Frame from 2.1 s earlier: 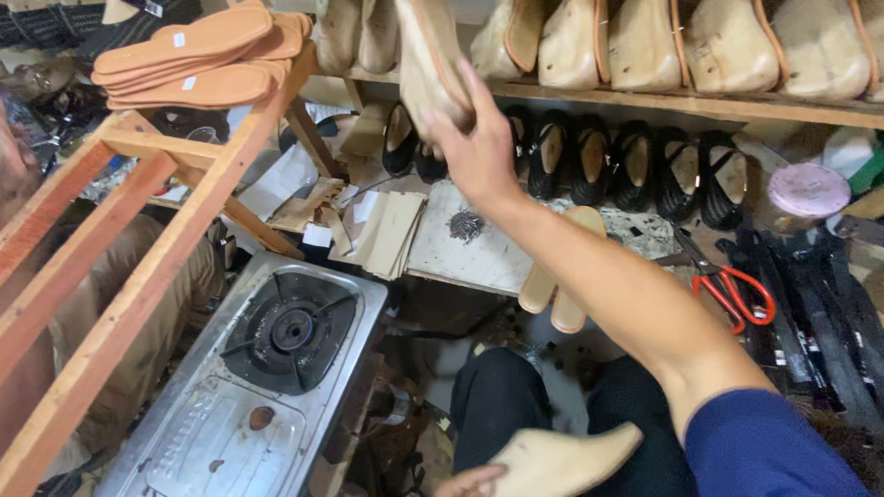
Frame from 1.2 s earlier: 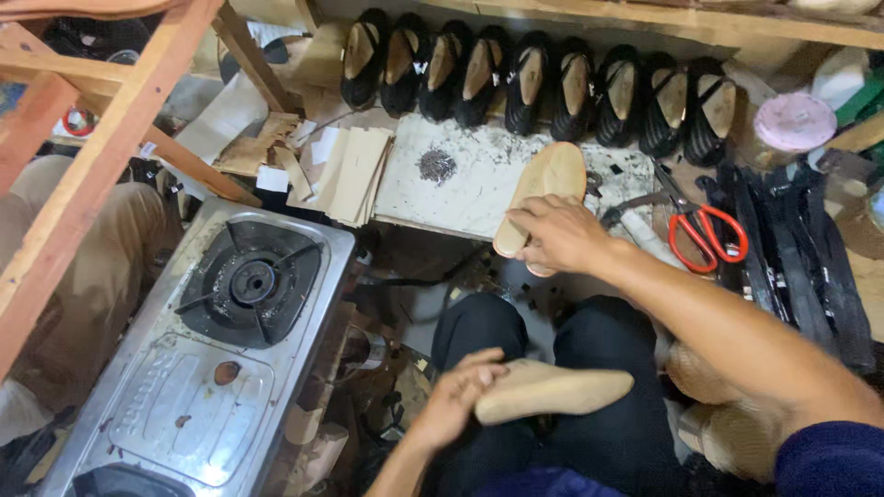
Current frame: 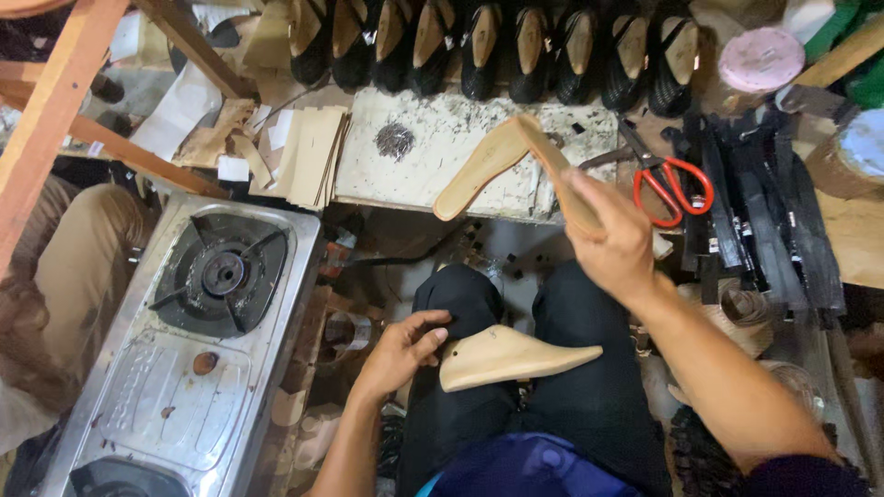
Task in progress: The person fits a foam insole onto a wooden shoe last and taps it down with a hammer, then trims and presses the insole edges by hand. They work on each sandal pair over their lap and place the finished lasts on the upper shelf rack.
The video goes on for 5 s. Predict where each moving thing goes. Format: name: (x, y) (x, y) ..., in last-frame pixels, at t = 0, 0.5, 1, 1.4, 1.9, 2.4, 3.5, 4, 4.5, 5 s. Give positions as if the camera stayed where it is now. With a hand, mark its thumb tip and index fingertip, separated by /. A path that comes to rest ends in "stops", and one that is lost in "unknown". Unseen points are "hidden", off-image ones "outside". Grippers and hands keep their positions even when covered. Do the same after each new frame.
tan and orange foam insole: (558, 173) (590, 215) (594, 227) (593, 227) (589, 217) (588, 221) (567, 191) stops
left hand: (443, 337)/(449, 321) (467, 316)/(471, 310) (458, 323)/(464, 317) (460, 321)/(467, 315) (465, 311)/(470, 306) (461, 315)/(467, 309) (463, 313)/(469, 308) (461, 305)/(467, 299) (453, 300)/(460, 296) (469, 337)/(462, 315)
right hand: (570, 210)/(575, 177) (578, 290)/(570, 251) (576, 301)/(587, 258) (571, 289)/(593, 257) (569, 281)/(591, 247) (570, 285)/(593, 250) outside outside (382, 1)/outside (473, 223)/(457, 183)

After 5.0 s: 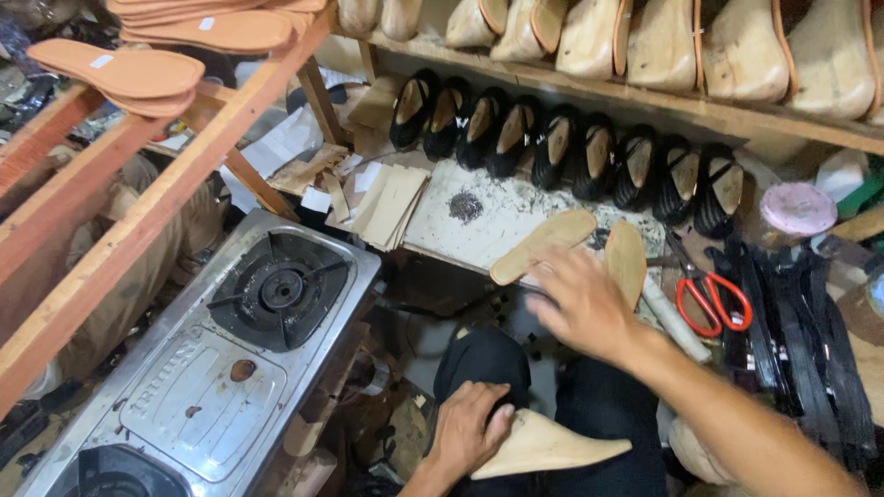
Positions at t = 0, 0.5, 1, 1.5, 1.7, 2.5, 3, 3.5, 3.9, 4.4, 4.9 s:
wooden shoe last: (543, 449) outside (555, 448) (561, 417) (563, 416) (543, 438) (522, 449) (555, 441) (553, 422) (532, 405) (528, 405)
tan and orange foam insole: (624, 262) (624, 262) (625, 300) (666, 332) (751, 392) (623, 265) stops
tan and orange foam insole: (541, 244) (541, 244) (541, 244) (541, 244) (541, 244) (534, 250) (533, 415) (603, 400) (581, 400) (538, 389) (532, 389)
left hand: (509, 414)/(504, 390) outside/(531, 468) (516, 459)/(515, 417) (512, 441)/(511, 389) (515, 437)/(511, 393) (504, 295)/(498, 269) (486, 423)/(492, 415) (534, 486)/(550, 433) (525, 436)/(539, 390) (505, 408)/(499, 362) (504, 407)/(494, 359)
right hand: (537, 305)/(531, 268) (570, 461)/(569, 437) (614, 386)/(624, 341) (734, 354)/(747, 325) (788, 363)/(828, 343) (597, 329)/(602, 304) (564, 433)/(565, 398) (623, 438)/(627, 403) (600, 429)/(599, 399) (552, 413)/(547, 388) (541, 410)/(536, 383)

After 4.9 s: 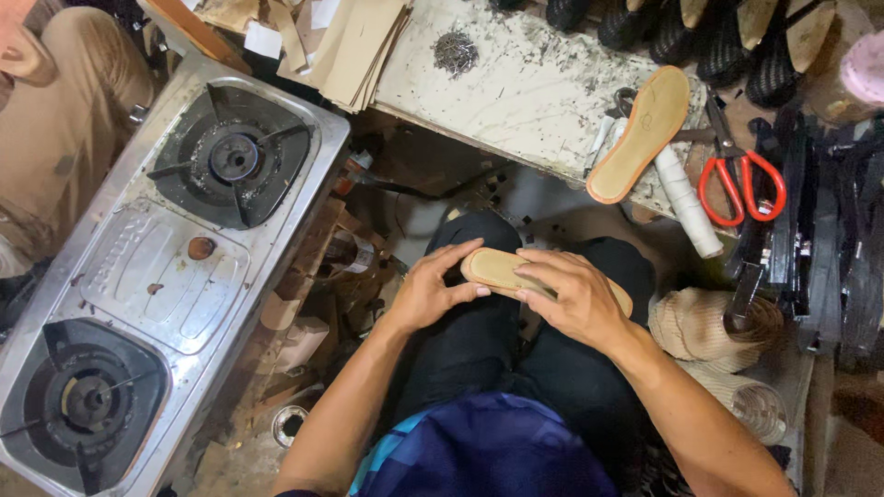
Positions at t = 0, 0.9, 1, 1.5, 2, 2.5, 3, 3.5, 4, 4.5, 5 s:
wooden shoe last: (511, 290) (494, 321) (493, 325) (503, 324) (540, 295) (540, 291) (545, 290) (547, 287) (522, 288) stops
tan and orange foam insole: (517, 275) (519, 326) (519, 330) (526, 328) (544, 291) (537, 284) (540, 282) (546, 283) (526, 286) (519, 281) (518, 284)
left hand: (483, 294)/(477, 243) (436, 317)/(439, 291) (433, 319)/(436, 292) (445, 316)/(447, 288) (491, 280)/(486, 263) (492, 278)/(486, 262) (495, 273)/(489, 258) stops
right hand: (523, 298)/(521, 270) (579, 351)/(591, 311) (576, 352)/(587, 314) (590, 349)/(598, 314) (578, 221)/(585, 195) (476, 42)/(478, 26) (490, 14)/(480, 2) (546, 185)/(540, 177) (528, 269)/(528, 265) (519, 261)/(519, 259) (517, 262)/(519, 263)

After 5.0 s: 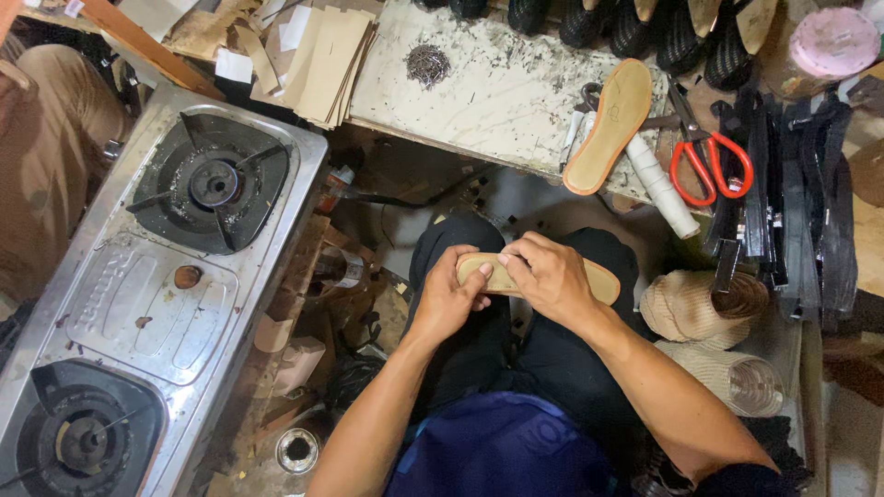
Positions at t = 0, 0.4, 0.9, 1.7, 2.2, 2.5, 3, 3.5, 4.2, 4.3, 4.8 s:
wooden shoe last: (508, 282) (534, 285) (534, 288) (537, 286) (536, 285) (526, 287) (525, 285) (535, 287) (559, 341) (556, 349) (529, 365)
tan and orange foam insole: (508, 277) (534, 280) (534, 284) (537, 282) (537, 281) (527, 282) (526, 281) (536, 283) (560, 337) (557, 345) (529, 362)
hammer with white-wrapped handle: (655, 178) (655, 178) (655, 178) (639, 150) (635, 216) (578, 303) (584, 309) (562, 317) (597, 404) stops
left hand: (486, 267)/(480, 254) (488, 270)/(482, 259) (484, 272)/(477, 259) (484, 271)/(478, 258) (483, 270)/(477, 258) (485, 270)/(479, 259) (484, 268)/(478, 257) (482, 271)/(476, 259) (494, 355)/(493, 327) (500, 363)/(502, 328) (535, 336)/(542, 310)
right hand: (506, 255)/(508, 256) (500, 264)/(503, 263) (559, 216)/(570, 193) (614, 180)/(639, 144) (626, 234)/(633, 207) (566, 330)/(562, 298) (566, 321)/(562, 293) (557, 348)/(562, 306) (610, 347)/(628, 307) (598, 347)/(617, 304) (545, 346)/(557, 303)

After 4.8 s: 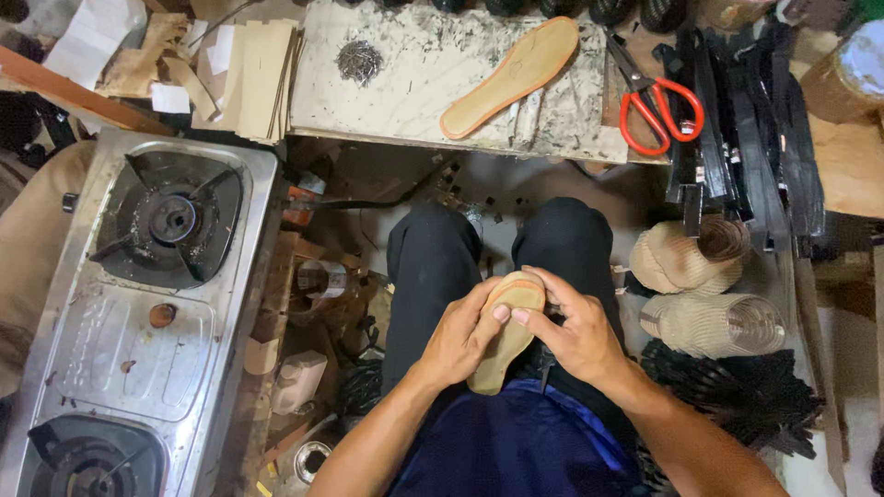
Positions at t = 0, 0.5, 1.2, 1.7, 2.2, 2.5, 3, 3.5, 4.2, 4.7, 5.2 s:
wooden shoe last: (506, 335) (475, 306) (477, 299) (505, 320) (509, 323) (509, 324) (515, 323) (511, 322) (515, 312) (515, 299) (458, 200)
tan and orange foam insole: (506, 333) (473, 305) (472, 300) (505, 317) (511, 320) (510, 322) (515, 321) (512, 320) (515, 309) (513, 297) (455, 198)
hammer with white-wrapped handle: (547, 370) (547, 370) (547, 370) (547, 370) (547, 370) (547, 370) (593, 344) (616, 345) (585, 289) (580, 92) (538, 2)
left hand: (504, 305)/(511, 279) (454, 260)/(465, 247) (455, 255)/(466, 243) (517, 268)/(517, 253) (527, 287)/(529, 266) (525, 287)/(529, 279) (528, 290)/(528, 284) (529, 297)/(524, 273) (530, 286)/(521, 249) (519, 284)/(514, 244) (446, 168)/(412, 130)
right hand: (520, 314)/(526, 270) (433, 141)/(434, 118) (397, 60)/(398, 61) (536, 257)/(532, 261) (538, 280)/(537, 275) (531, 283)/(541, 276) (589, 378)/(595, 334) (591, 354)/(589, 334) (585, 303)/(593, 291) (598, 125)/(601, 90) (483, 296)/(493, 227)

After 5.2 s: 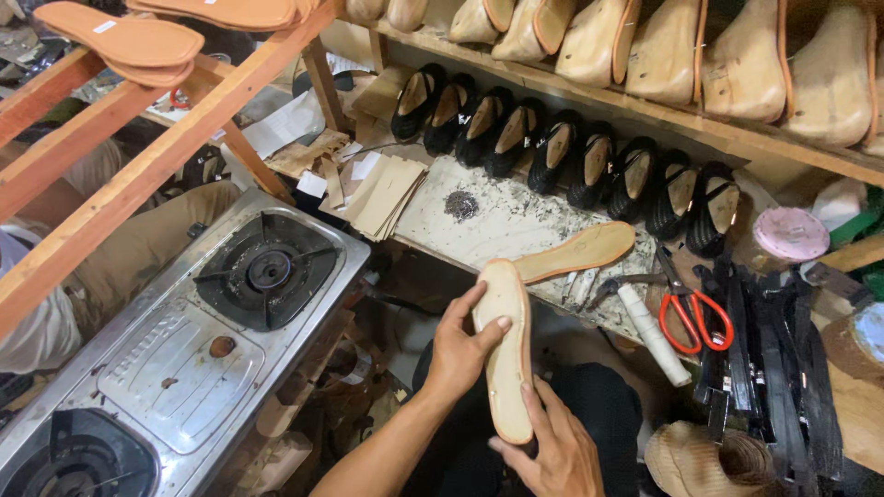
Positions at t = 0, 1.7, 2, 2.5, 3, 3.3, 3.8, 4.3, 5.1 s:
wooden shoe last: (507, 353) (546, 390) (634, 356) (571, 283) (483, 139) outside outside outside hidden
tan and orange foam insole: (504, 351) (557, 382) (646, 337) (585, 262) (496, 110) outside outside outside hidden
wooden shoe last: (406, 12) (358, 138) (493, 428) hidden hidden hidden hidden outside outside
wooden shoe last: (365, 8) (365, 8) (365, 8) (365, 8) outside outside outside outside (449, 413)
left hand: (506, 324)/(485, 286) (299, 178)/(298, 160) (453, 414)/(466, 406) (425, 199)/(422, 170) (412, 19)/outside (384, 21)/outside (389, 34)/outside (364, 45)/outside (447, 337)/(446, 314)
right hand: (504, 449)/(531, 387) (627, 422)/(662, 376) (648, 404)/(685, 357) (601, 362)/(636, 310) (506, 218)/(541, 157) (407, 45)/outside (409, 62)/(462, 18) (538, 375)/(538, 348) (540, 295)/(540, 260)

